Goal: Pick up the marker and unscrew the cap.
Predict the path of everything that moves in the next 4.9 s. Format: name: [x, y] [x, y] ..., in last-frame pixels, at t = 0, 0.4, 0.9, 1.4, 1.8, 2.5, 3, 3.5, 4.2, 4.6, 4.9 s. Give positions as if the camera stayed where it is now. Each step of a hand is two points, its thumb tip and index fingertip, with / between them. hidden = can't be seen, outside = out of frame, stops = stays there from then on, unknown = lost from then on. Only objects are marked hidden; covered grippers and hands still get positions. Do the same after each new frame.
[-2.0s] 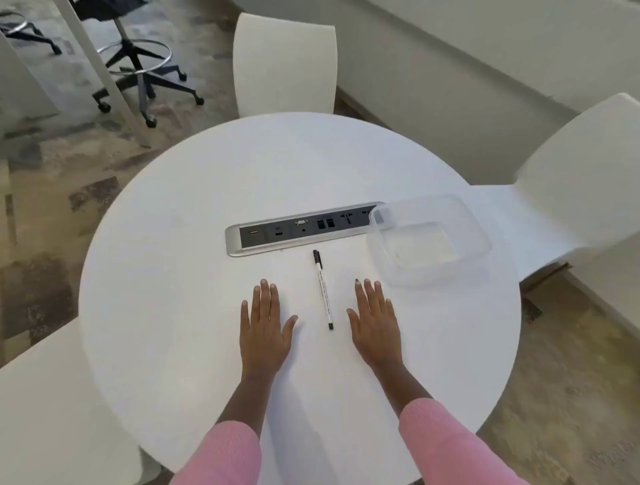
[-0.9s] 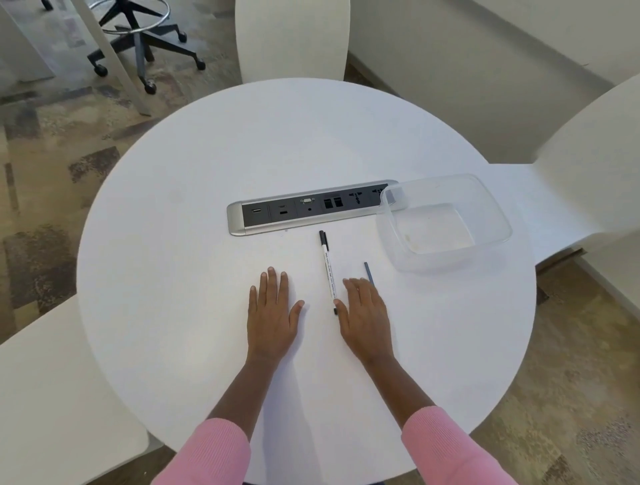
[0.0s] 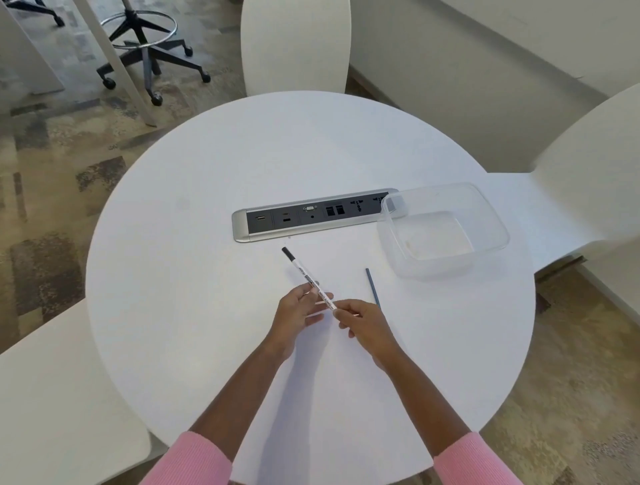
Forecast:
white marker with black cap: [309, 279] [305, 287] [307, 277] [297, 278] [315, 260] [296, 264] [296, 262] [298, 260] [292, 262] [295, 257] [298, 258]
black marker end plug: [344, 312] [346, 310] hidden hidden hidden [353, 281] hidden hidden [350, 281] [353, 270] [356, 275]
left hand: [316, 290]/[323, 285] [318, 293]/[320, 286] [327, 294]/[334, 287] [328, 287]/[329, 280] [328, 273]/[341, 261] [315, 263]/[316, 259] [320, 265]/[319, 253] [323, 265]/[322, 261] [319, 265]/[316, 260] [318, 255]/[317, 253] [320, 256]/[319, 254]
right hand: [335, 311]/[329, 309] [349, 300]/[337, 320] [342, 312]/[333, 322] [362, 302]/[346, 298] [352, 308]/[342, 317] [358, 264]/[346, 284] [351, 280]/[346, 285] [351, 286]/[345, 299] [347, 281]/[359, 291] [351, 272]/[352, 276] [355, 257]/[348, 288]

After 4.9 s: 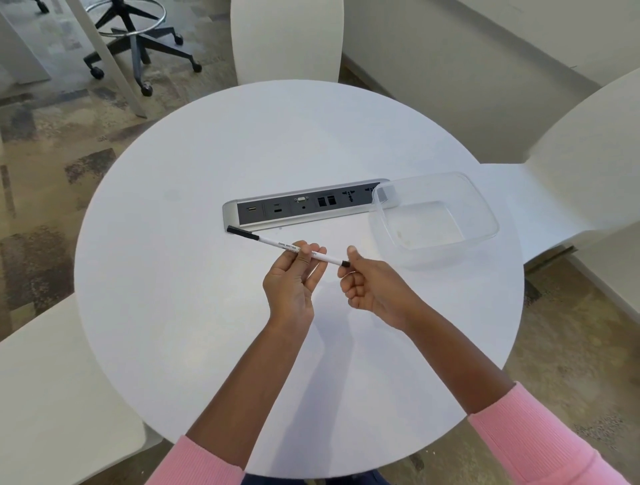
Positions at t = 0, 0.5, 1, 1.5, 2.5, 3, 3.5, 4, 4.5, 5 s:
left hand: [310, 245]/[309, 243] [328, 256]/[331, 251] [320, 249]/[323, 247] [325, 245]/[328, 246] [317, 239]/[320, 239] [320, 241]/[321, 241] [319, 253]/[322, 255] [318, 254]/[321, 255] [318, 252]/[321, 252] [323, 253]/[327, 254]
right hand: [345, 246]/[338, 277] [347, 249]/[362, 277] [350, 239]/[356, 274] [338, 251]/[333, 273] [339, 241]/[337, 261] [342, 245]/[348, 272] [351, 248]/[343, 285] [341, 252]/[348, 281] [344, 255]/[349, 278] [345, 251]/[354, 282]

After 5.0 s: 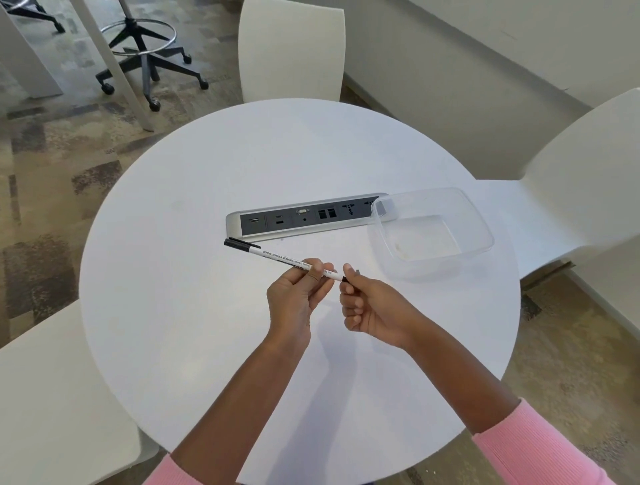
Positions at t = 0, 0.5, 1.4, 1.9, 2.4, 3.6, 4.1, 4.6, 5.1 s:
white marker with black cap: [285, 260] [286, 262] [288, 264] [289, 258] [290, 256] [291, 256] [291, 239] [292, 245] [256, 252]
black marker end plug: [345, 279] hidden hidden hidden [353, 276] hidden hidden hidden [368, 277]
left hand: [322, 263]/[325, 264] [323, 262]/[326, 261] [325, 265]/[326, 267] [322, 259]/[324, 259] [323, 257]/[326, 258] [323, 258]/[327, 260] [329, 260]/[337, 254] [330, 260]/[336, 263] [293, 257]/[294, 258]
right hand: [343, 262]/[351, 291] [346, 263]/[341, 290] [345, 266]/[341, 297] [344, 275]/[339, 283] [346, 276]/[343, 278] [342, 280]/[342, 294] [338, 268]/[327, 286] [338, 277]/[334, 296] [374, 287]/[364, 287]

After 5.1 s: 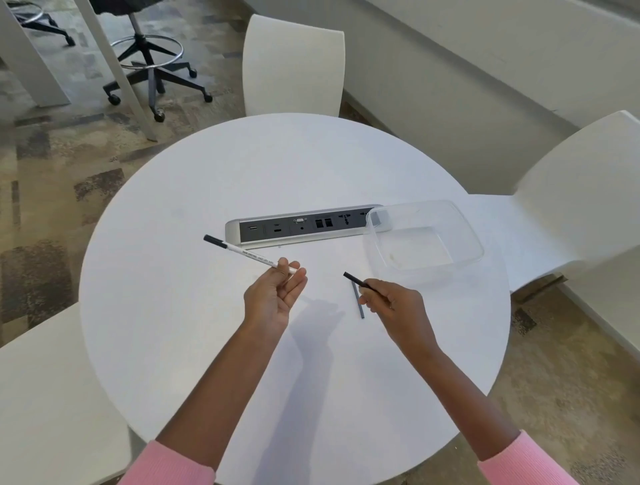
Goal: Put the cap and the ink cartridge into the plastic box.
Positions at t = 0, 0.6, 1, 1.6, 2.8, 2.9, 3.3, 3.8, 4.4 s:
white marker with black cap: [254, 257] [269, 273] [270, 281] [270, 284] [339, 288] [339, 290] [332, 289] [300, 284] [322, 288]
black marker end plug: [360, 283] [344, 298] [339, 302] [338, 300] hidden hidden hidden [337, 301] [337, 301]
left hand: [289, 263]/[290, 264] [299, 276]/[302, 278] [300, 285]/[303, 287] [301, 290]/[302, 293] [290, 309]/[298, 313] [281, 311]/[281, 306] [277, 311]/[272, 296] [247, 284]/[299, 281] [252, 284]/[300, 284]
right hand: [366, 293]/[357, 293] [349, 301]/[343, 302] [345, 307]/[343, 302] [341, 306]/[345, 305] [330, 290]/[324, 298] [330, 292]/[323, 298] [325, 287]/[321, 291] [272, 295]/[271, 295] [301, 295]/[295, 300]

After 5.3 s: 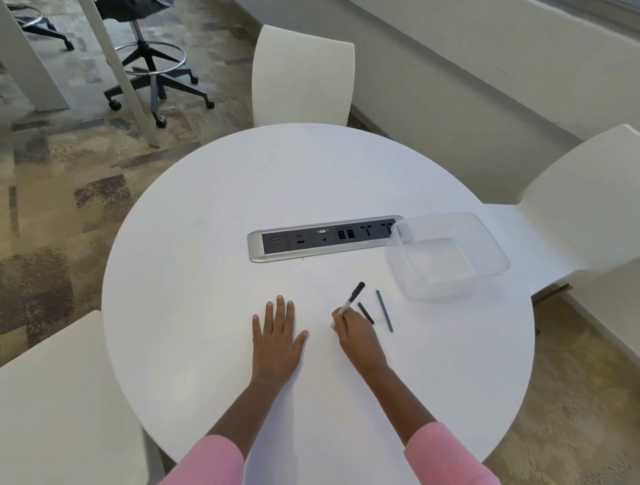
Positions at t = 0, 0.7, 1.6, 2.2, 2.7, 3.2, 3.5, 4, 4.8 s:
white marker with black cap: [348, 304] [374, 283] [342, 304] stops
black ink cartridge: hidden [322, 327] [321, 329] [321, 329] [318, 337] [330, 322] [386, 292] [437, 254] [429, 268]
left hand: [302, 319]/[288, 324] [302, 323]/[286, 323] [297, 336]/[288, 308] [297, 333]/[287, 311] [295, 333]/[287, 310] [292, 334]/[287, 316] [293, 335]/[287, 318] [327, 323]/[312, 314] [328, 319]/[310, 306]
right hand: [338, 312]/[334, 323] [355, 290]/[348, 299] [348, 319]/[353, 315] [341, 318]/[348, 313] [329, 331]/[324, 323] [343, 328]/[336, 323] [393, 296]/[391, 293] [447, 250]/[444, 249] [428, 254]/[430, 255]

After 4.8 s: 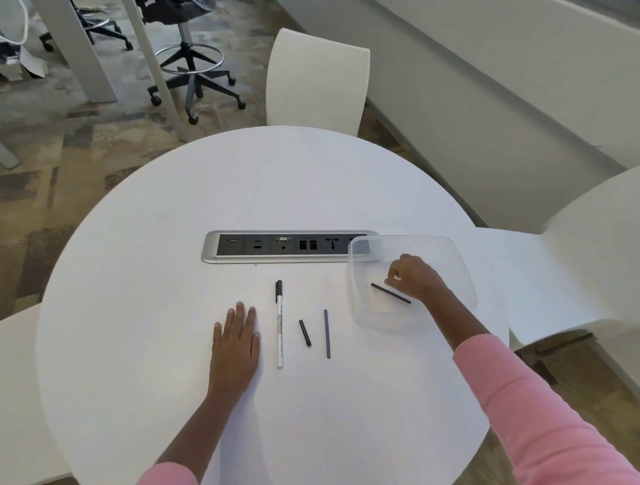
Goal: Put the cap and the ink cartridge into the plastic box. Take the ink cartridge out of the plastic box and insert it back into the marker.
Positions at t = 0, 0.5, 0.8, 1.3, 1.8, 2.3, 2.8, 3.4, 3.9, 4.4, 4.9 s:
white marker with black cap: [280, 323] [280, 323] [280, 323] [279, 321] [268, 306] [258, 313] [240, 316] [239, 315] [244, 319] stops
blue-gray ink cartridge: [327, 334] [327, 334] [327, 334] [327, 334] [327, 334] [327, 334] [327, 334] [317, 333] [301, 320] [289, 322] hidden
left hand: [255, 333]/[249, 315] [249, 337]/[249, 312] [250, 336]/[250, 307] [250, 336]/[249, 306] [251, 314]/[261, 309] [261, 323]/[269, 313] [250, 319]/[249, 314] [250, 316]/[250, 313] [252, 316]/[255, 314] [256, 317]/[260, 317] [250, 312]/[254, 311]
right hand: [389, 278]/[394, 278] [376, 285]/[369, 283] [315, 338]/[312, 341] [280, 350]/[290, 346] [275, 343]/[272, 348] [281, 336]/[279, 344] [326, 338]/[338, 338] [315, 343]/[313, 350] [292, 315]/[290, 313] [278, 322]/[274, 318] [284, 334]/[271, 310]

